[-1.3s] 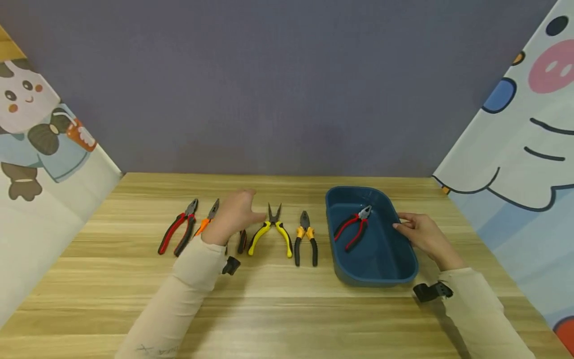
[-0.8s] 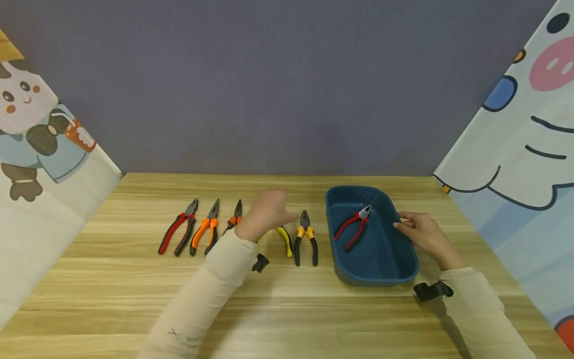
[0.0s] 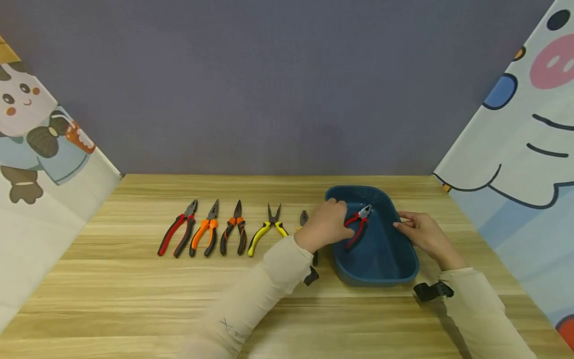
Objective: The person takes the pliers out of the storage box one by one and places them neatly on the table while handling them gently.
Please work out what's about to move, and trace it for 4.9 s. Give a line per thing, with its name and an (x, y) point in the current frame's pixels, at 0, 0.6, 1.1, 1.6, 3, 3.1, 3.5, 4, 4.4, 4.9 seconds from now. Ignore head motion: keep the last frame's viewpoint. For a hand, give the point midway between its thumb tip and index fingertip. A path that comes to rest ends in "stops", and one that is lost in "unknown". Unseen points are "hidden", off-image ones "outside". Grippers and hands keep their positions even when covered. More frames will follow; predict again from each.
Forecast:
red and black combination pliers: (358, 220) (358, 220) (359, 220) (358, 219) (367, 221) (368, 220) (370, 218) (349, 216) (319, 214) (275, 213)
left hand: (353, 229) (364, 235) (364, 240) (359, 238) (368, 243) (369, 243) (366, 245) (341, 243) (310, 241) (269, 234)

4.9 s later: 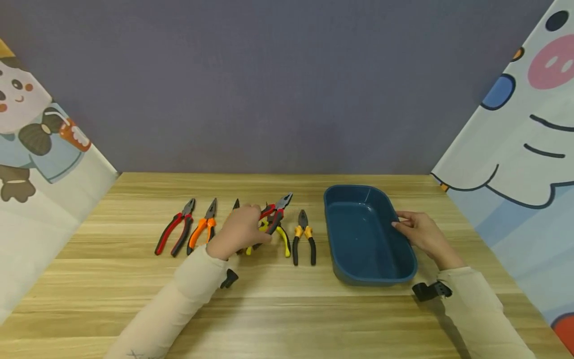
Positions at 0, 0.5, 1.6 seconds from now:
red and black combination pliers: (274, 212) (241, 217) (174, 213)
left hand: (268, 234) (235, 240) (167, 237)

